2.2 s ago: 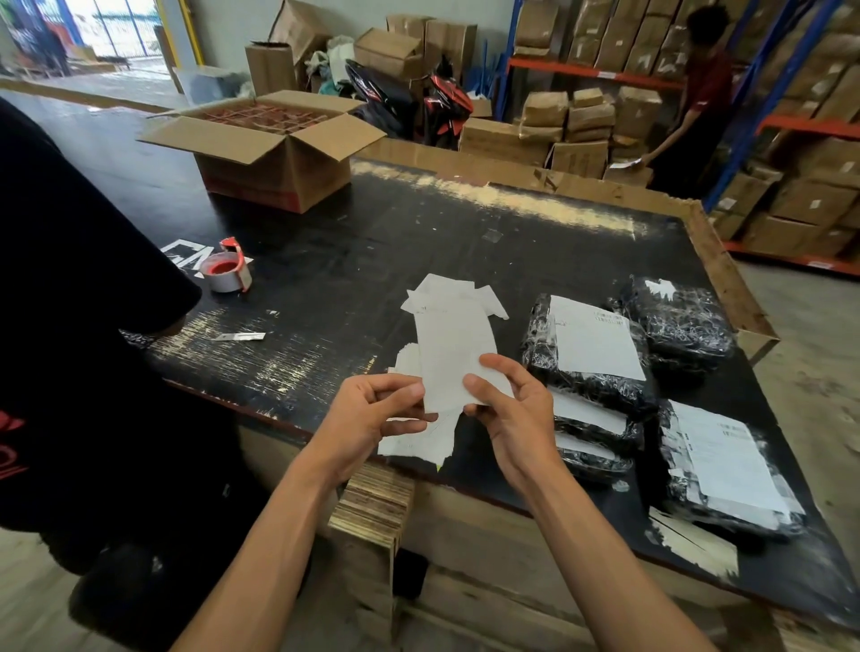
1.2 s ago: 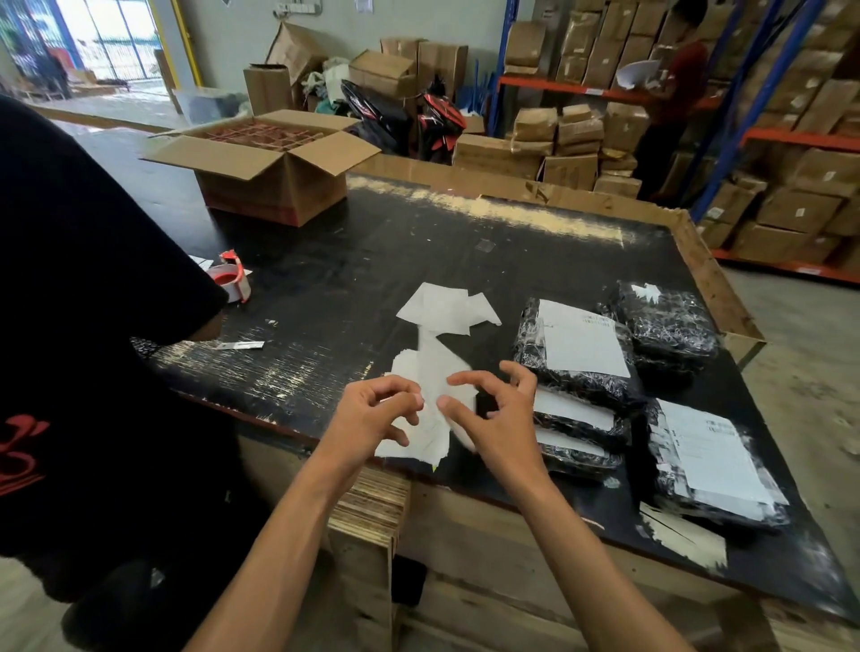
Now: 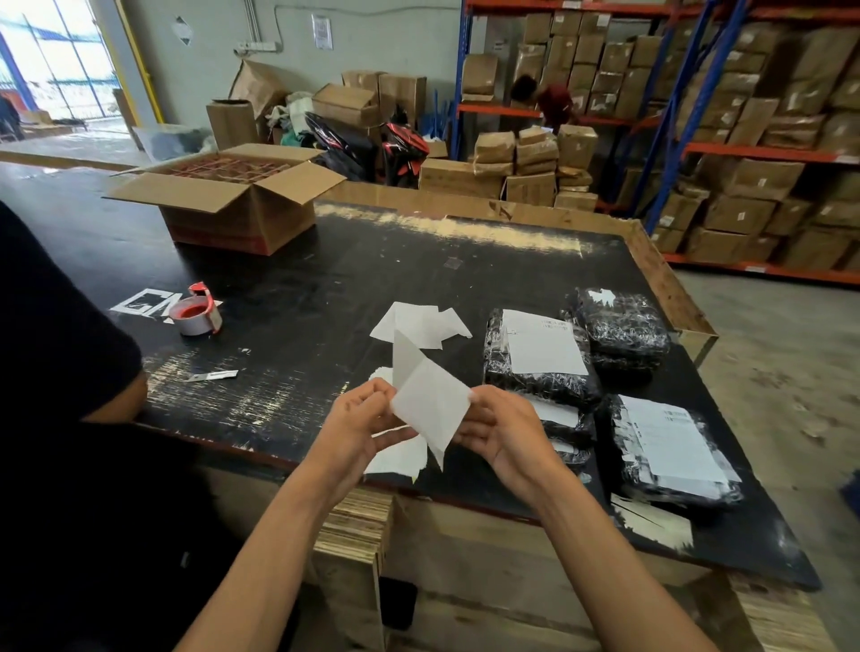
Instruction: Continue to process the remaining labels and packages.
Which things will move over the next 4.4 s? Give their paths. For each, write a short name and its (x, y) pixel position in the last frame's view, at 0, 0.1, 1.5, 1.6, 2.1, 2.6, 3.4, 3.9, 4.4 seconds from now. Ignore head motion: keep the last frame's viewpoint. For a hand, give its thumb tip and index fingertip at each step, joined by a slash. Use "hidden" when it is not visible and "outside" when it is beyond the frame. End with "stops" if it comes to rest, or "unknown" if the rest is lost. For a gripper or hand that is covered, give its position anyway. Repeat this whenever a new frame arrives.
white shipping label: (435, 406) (437, 406) (540, 339) (563, 327) (649, 279) (647, 279) (713, 274) (634, 273) (619, 300)
white label backing sheet: (407, 370) (409, 384) (435, 327) (420, 314) (410, 312) (424, 315) stops
left hand: (398, 396)/(399, 414) (395, 388)/(401, 405) (408, 293)/(406, 299) (400, 288)/(402, 296) (404, 306)/(392, 323) (429, 302)/(403, 292) (596, 305)/(579, 293) (593, 306)/(578, 288) (584, 306)/(579, 289)
right hand: (463, 396)/(457, 401) (469, 394)/(461, 390) (589, 334)/(590, 318) (618, 320)/(618, 307) (680, 289)/(682, 278) (675, 287)/(672, 279) (733, 279)/(729, 267) (642, 291)/(631, 278) (615, 328)/(605, 319)

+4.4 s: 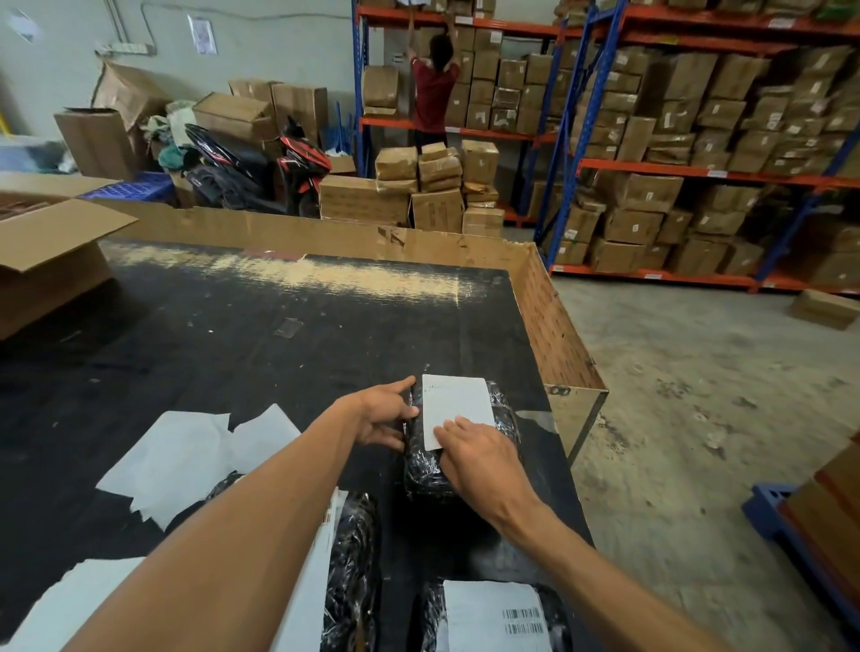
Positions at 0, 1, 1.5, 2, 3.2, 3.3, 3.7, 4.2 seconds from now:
white shipping label: (457, 409) (459, 420) (461, 422) (460, 425) (462, 430) (466, 432) (504, 415) (537, 574)
black plastic-wrapped package: (458, 433) (458, 433) (458, 433) (463, 438) (466, 438) (469, 439) (503, 427) (541, 609)
left hand: (416, 414)/(417, 380) (457, 436)/(436, 374) (424, 400)/(417, 376) (436, 445)/(427, 421) (439, 365)/(422, 380) (442, 365)/(425, 379) (457, 331)/(442, 353) (497, 541)/(463, 505)
right hand: (450, 454)/(440, 437) (483, 395)/(479, 375) (483, 424)/(496, 388) (479, 473)/(497, 396) (486, 381)/(513, 388) (495, 385)/(518, 390) (551, 363)/(552, 349) (574, 525)/(579, 477)

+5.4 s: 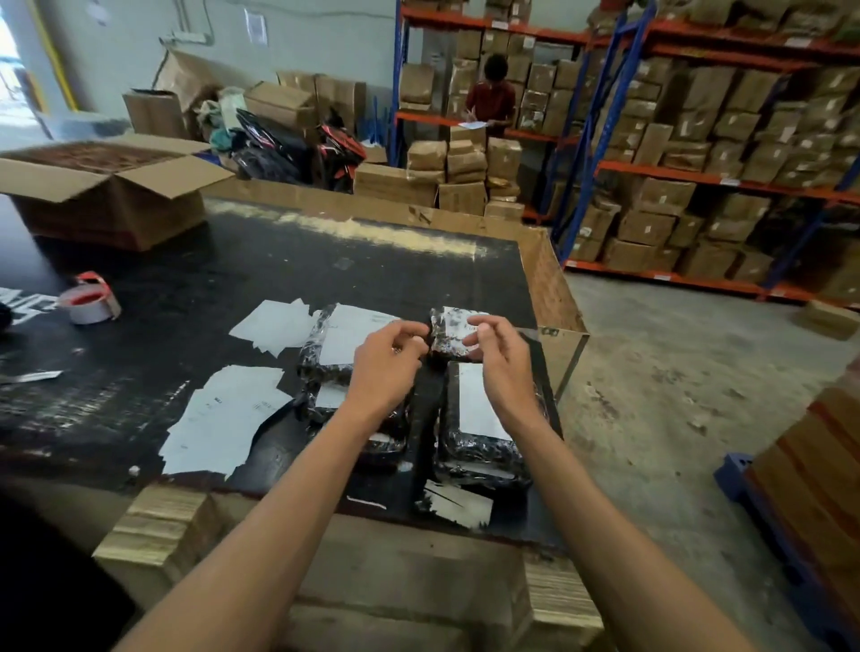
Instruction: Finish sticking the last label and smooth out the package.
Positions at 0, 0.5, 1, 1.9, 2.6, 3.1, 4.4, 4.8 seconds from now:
white shipping label: hidden (214, 411) (221, 408) (190, 371) (214, 302) (269, 275) (311, 307) (316, 310)
left hand: (418, 340)/(433, 333) (185, 423)/(196, 429) (194, 426)/(170, 421) (151, 389)/(153, 386) (175, 340)/(195, 338) (273, 278)/(292, 284) (324, 277)/(329, 284) (330, 282)/(333, 289)
right hand: (485, 327)/(466, 323) (241, 403)/(233, 397) (230, 416)/(271, 412) (231, 389)/(232, 378) (274, 329)/(258, 312) (281, 301)/(281, 272) (332, 286)/(324, 281) (339, 287)/(332, 290)

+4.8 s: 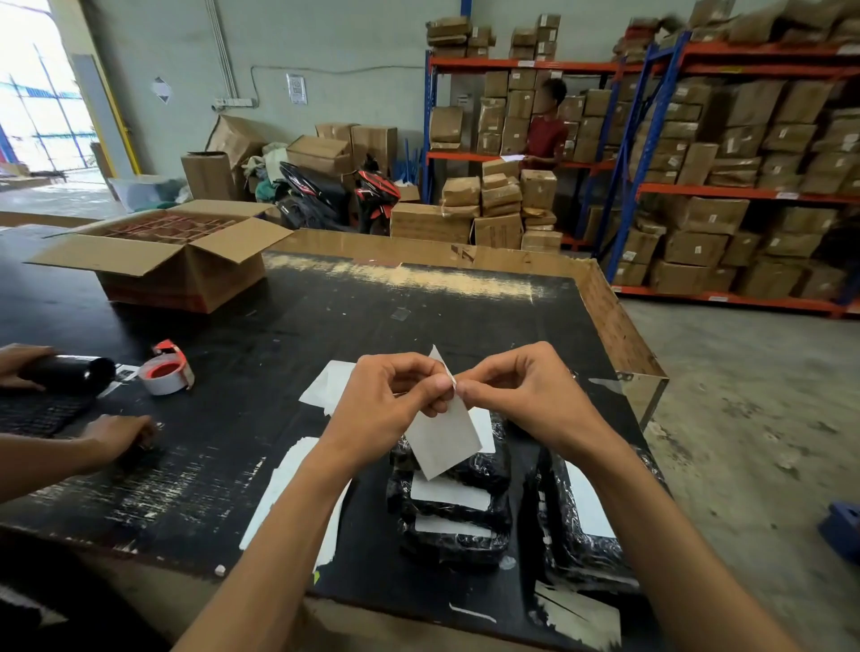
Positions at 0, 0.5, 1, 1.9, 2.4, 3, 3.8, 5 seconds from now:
white shipping label: (442, 417) (435, 409) (431, 407) (421, 399) (422, 395) (413, 394) (455, 385) (480, 415)
white label backing sheet: hidden hidden hidden hidden hidden hidden (442, 377) (399, 376)
left hand: (448, 378)/(449, 384) (442, 371)/(446, 378) (443, 381)/(440, 384) (422, 373)/(426, 389) (414, 377)/(414, 390) (420, 378)/(420, 386) (440, 384)/(434, 395) (355, 342)/(364, 350)
right hand: (459, 385)/(451, 388) (458, 383)/(444, 382) (451, 394)/(437, 388) (438, 386)/(432, 390) (443, 386)/(443, 391) (428, 387)/(424, 391) (483, 371)/(474, 382) (534, 417)/(524, 412)

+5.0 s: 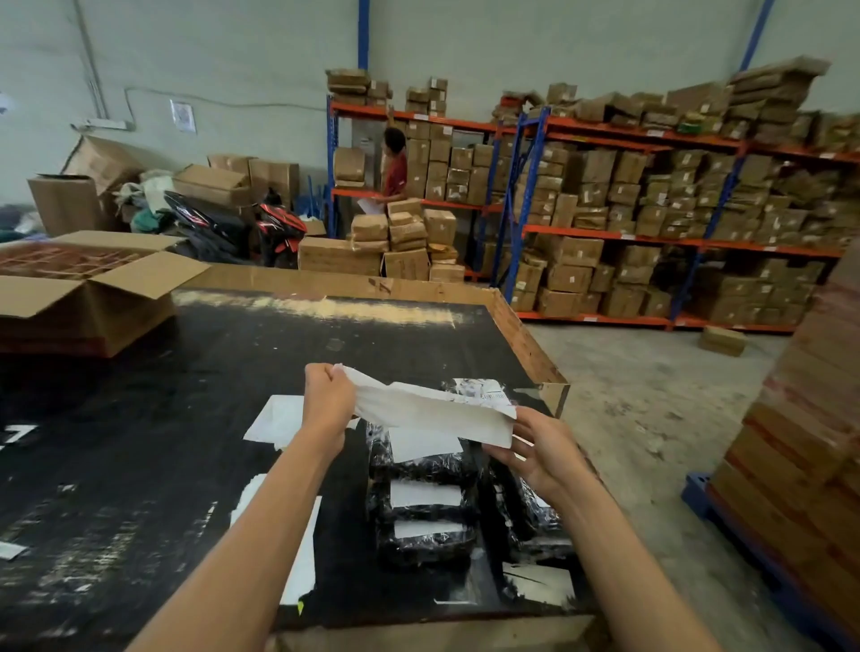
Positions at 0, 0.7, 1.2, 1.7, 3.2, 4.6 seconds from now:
white shipping label: (454, 417) (512, 368) (497, 373) (496, 375) (484, 382) (485, 398)
white label backing sheet: (372, 394) (315, 369) (311, 415) (303, 415) stops
left hand: (332, 365)/(340, 372) (316, 377)/(300, 370) (302, 418)/(296, 434) (345, 357)/(343, 361) (463, 377)/(456, 394) (481, 418)/(461, 376)
right hand: (500, 411)/(491, 409) (542, 382)/(533, 381) (520, 373)/(518, 373) (518, 374)/(516, 375) (488, 398)/(482, 385) (496, 413)/(482, 376)

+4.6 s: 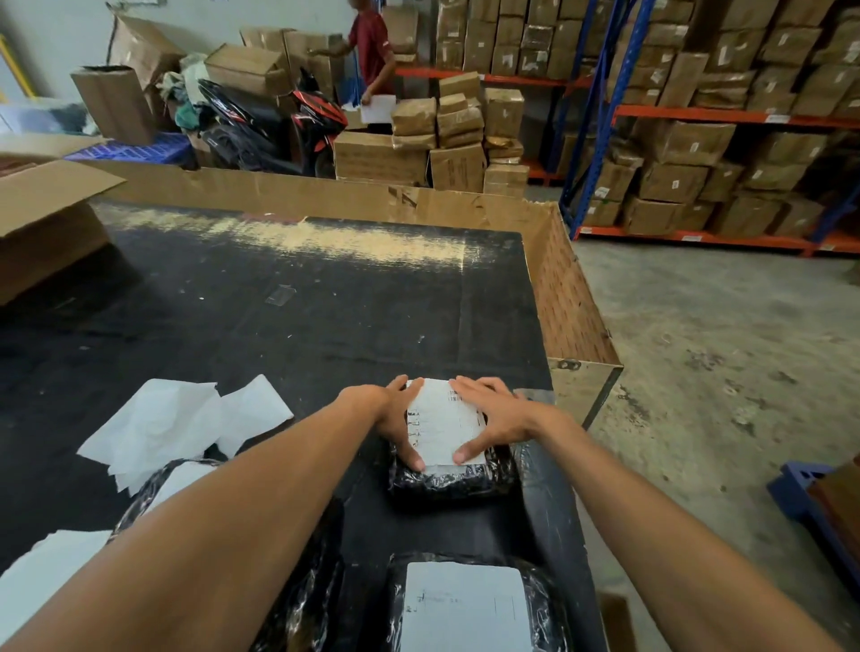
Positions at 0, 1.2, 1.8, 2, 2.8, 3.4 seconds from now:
white shipping label: (445, 422) (447, 426) (448, 427) (449, 427) (504, 405) outside
black plastic-wrapped package: (449, 446) (449, 446) (452, 447) (453, 447) (500, 443) outside
left hand: (419, 470)/(419, 375) (405, 444)/(422, 377) (415, 414)/(424, 392) (421, 411)/(400, 409) (457, 403)/(417, 368) outside
right hand: (451, 459)/(455, 377) (465, 461)/(465, 392) (471, 414)/(464, 395) (482, 405)/(502, 393) (570, 413)/(557, 396) outside/(547, 631)

